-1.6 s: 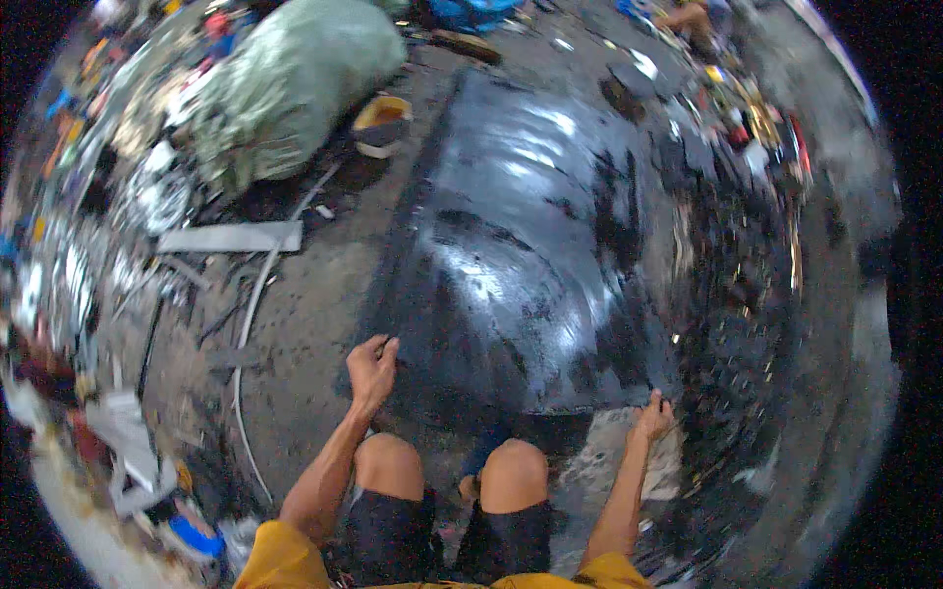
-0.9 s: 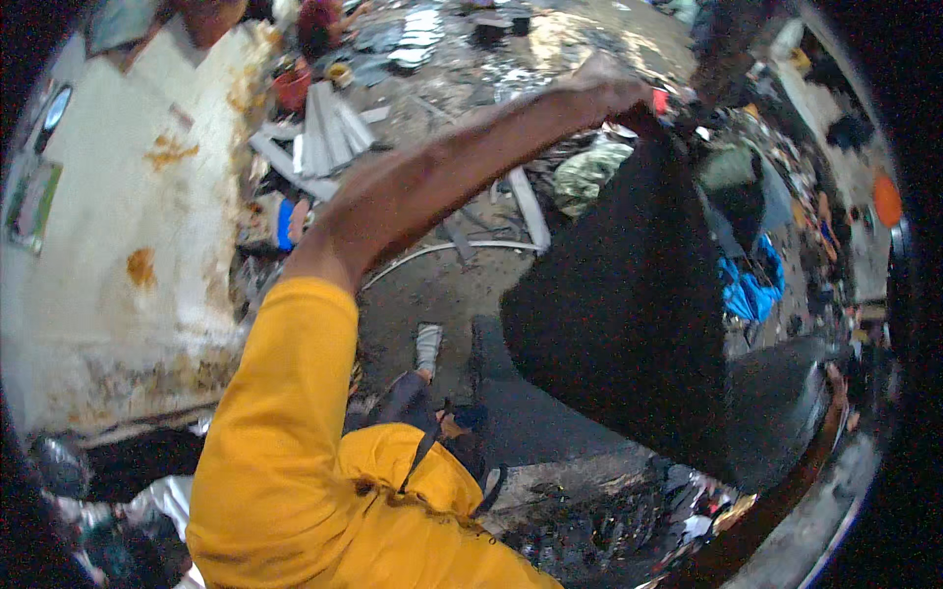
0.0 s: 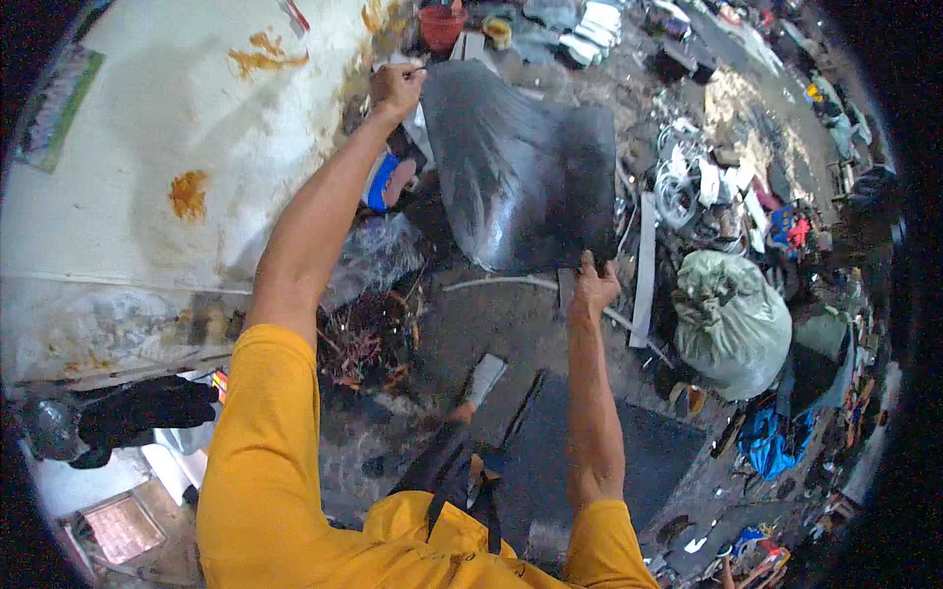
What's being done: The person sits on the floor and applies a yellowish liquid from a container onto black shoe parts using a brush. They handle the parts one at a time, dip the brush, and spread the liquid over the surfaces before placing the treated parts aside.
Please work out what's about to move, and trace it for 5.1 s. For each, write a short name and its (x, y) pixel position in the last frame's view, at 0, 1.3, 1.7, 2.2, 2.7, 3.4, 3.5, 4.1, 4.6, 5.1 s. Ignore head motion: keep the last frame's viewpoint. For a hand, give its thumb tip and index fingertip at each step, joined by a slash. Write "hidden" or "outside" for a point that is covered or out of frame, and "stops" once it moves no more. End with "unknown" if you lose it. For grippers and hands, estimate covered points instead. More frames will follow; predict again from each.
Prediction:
glossy glue-coated black rubber sheet: (519, 174) (522, 232) (522, 232) (522, 232) hidden hidden hidden hidden hidden hidden
yellow plastic glue container: (688, 399) (688, 399) (688, 399) (688, 399) (693, 392) (685, 496) (682, 504) (653, 535) (652, 539) (651, 547)
flat black glue spreader: (686, 406) (686, 406) (686, 406) (686, 401) (693, 465) (601, 507) (604, 511) (592, 524) (615, 557) (628, 539)
left hand: (425, 70)/(417, 67) (353, 277)/(347, 288) (504, 338)/(498, 330) (664, 373)/(660, 369) (680, 379)/(680, 373) (694, 483)/(693, 480) (693, 492)/(693, 488) (666, 527)/(670, 522) (666, 529)/(667, 527) (663, 535)/(657, 532)
right hand: (589, 251)/(597, 248) (527, 549)/(523, 548) (636, 472)/(640, 469) (676, 406)/(681, 400) (694, 474)/(691, 471) (594, 493)/(600, 496) (594, 500)/(598, 505) (584, 525)/(583, 525) (614, 552)/(611, 555) (621, 534)/(625, 541)

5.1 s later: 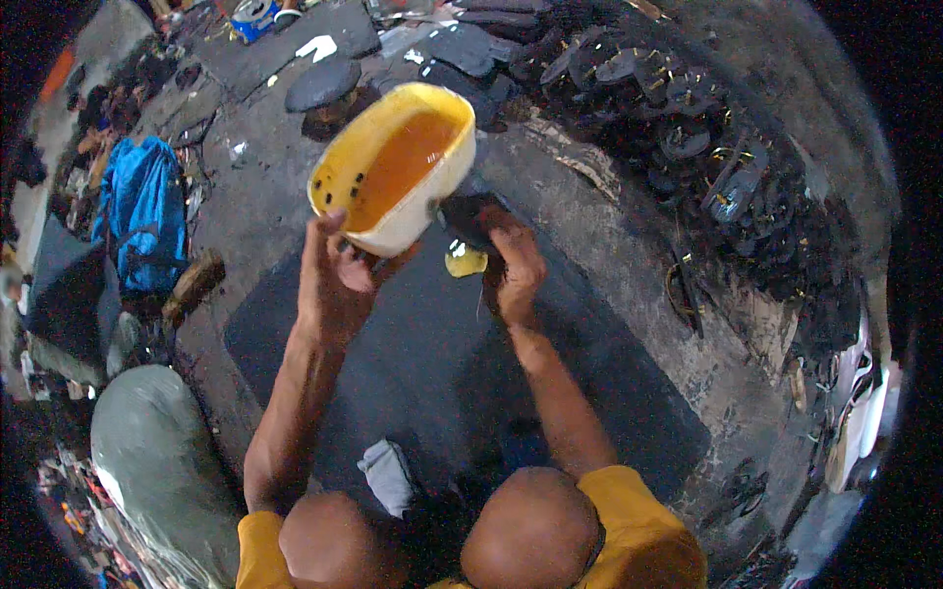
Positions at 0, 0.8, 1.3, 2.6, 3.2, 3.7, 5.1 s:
yellow plastic glue container: (393, 166) (219, 441) (216, 428) stops
flat black glue spreader: (471, 216) (469, 264) (652, 315) (426, 162) (430, 208) (612, 361) (388, 161)
left hand: (330, 214)/(365, 201) (229, 466)/(229, 452) (228, 445)/(241, 440) (298, 330)/(281, 321) (286, 341)/(268, 329) (273, 393)/(259, 381) (267, 400)/(253, 396)
right hand: (489, 245)/(485, 215) (498, 265)/(479, 267) (662, 319)/(671, 308) (427, 142)/(451, 140) (456, 193)/(432, 194) (631, 358)/(620, 346) (399, 168)/(407, 147)

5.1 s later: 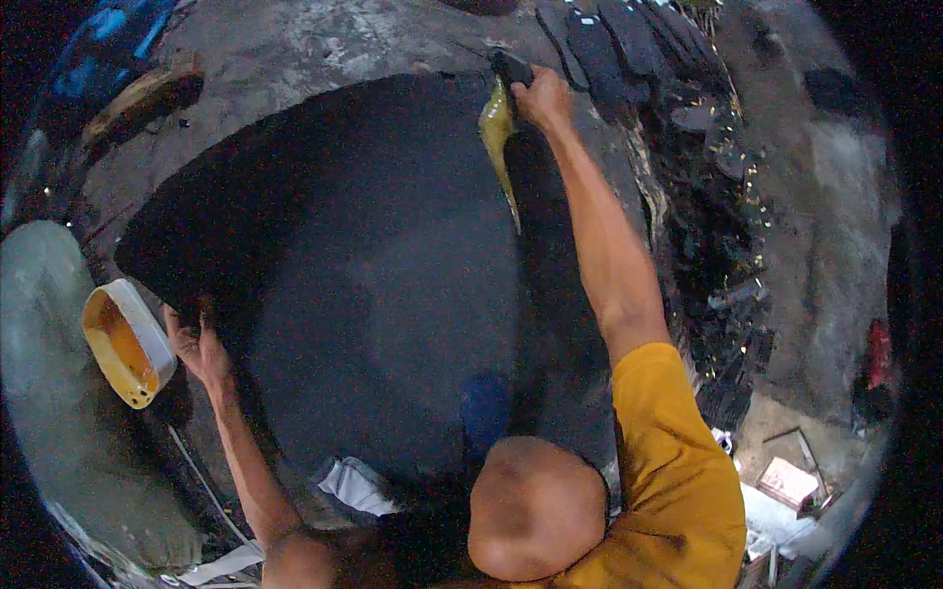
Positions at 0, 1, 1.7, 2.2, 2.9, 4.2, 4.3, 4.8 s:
flat black glue spreader: (511, 72) (367, 98) (180, 168) (221, 222) (538, 194) (247, 331) (248, 332) (517, 246)
left hand: (204, 304)/(181, 291) (219, 277)/(196, 275) (230, 281)/(202, 265) (267, 365)/(226, 344) (259, 393)/(225, 375) (332, 449)/(296, 439) (327, 446)/(292, 436) (214, 424)/(176, 447)
right hand: (512, 86)/(529, 71) (373, 111)/(393, 87) (200, 157)/(188, 139) (227, 193)/(213, 212) (542, 234)/(542, 216) (257, 319)/(241, 317) (255, 323)/(242, 328) (557, 224)/(529, 228)

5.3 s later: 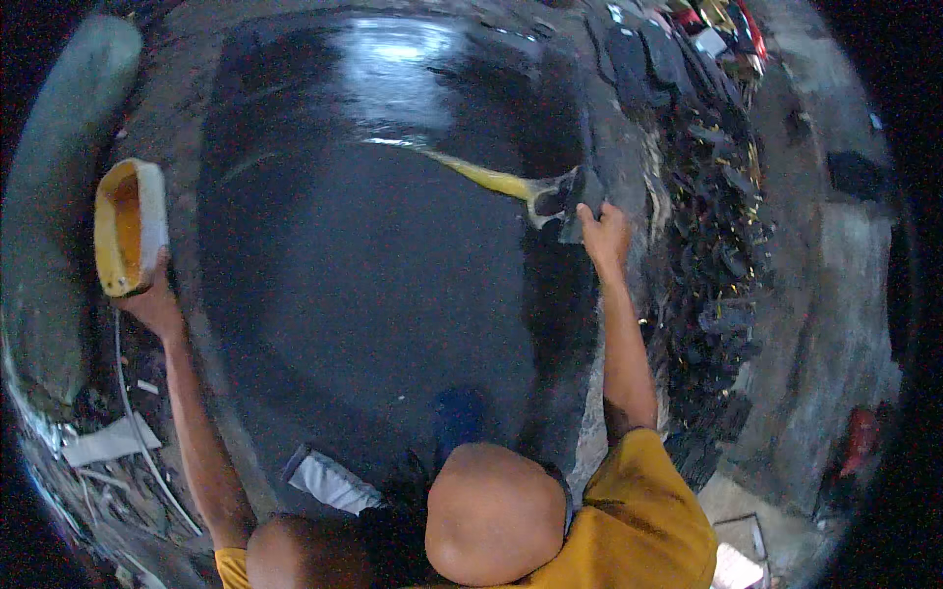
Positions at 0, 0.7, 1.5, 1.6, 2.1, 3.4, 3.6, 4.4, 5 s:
flat black glue spreader: (575, 205) (231, 160) (539, 267) (536, 258) (514, 232) (544, 319) (559, 353) (555, 308) (235, 317)
left hand: (165, 253)/(119, 271) (258, 353)/(238, 336) (165, 256)/(126, 277) (159, 268)/(121, 290) (264, 403)/(250, 387) (252, 448)/(241, 440) (243, 447)/(234, 441) (283, 462)/(263, 448) (299, 484)/(283, 471)
right hand: (583, 209)/(596, 211) (254, 177)/(248, 155) (574, 286)/(559, 267) (567, 289)/(557, 269) (503, 242)/(517, 239) (575, 312)/(553, 309) (591, 360)/(576, 349) (536, 321)/(553, 316) (257, 334)/(248, 309)

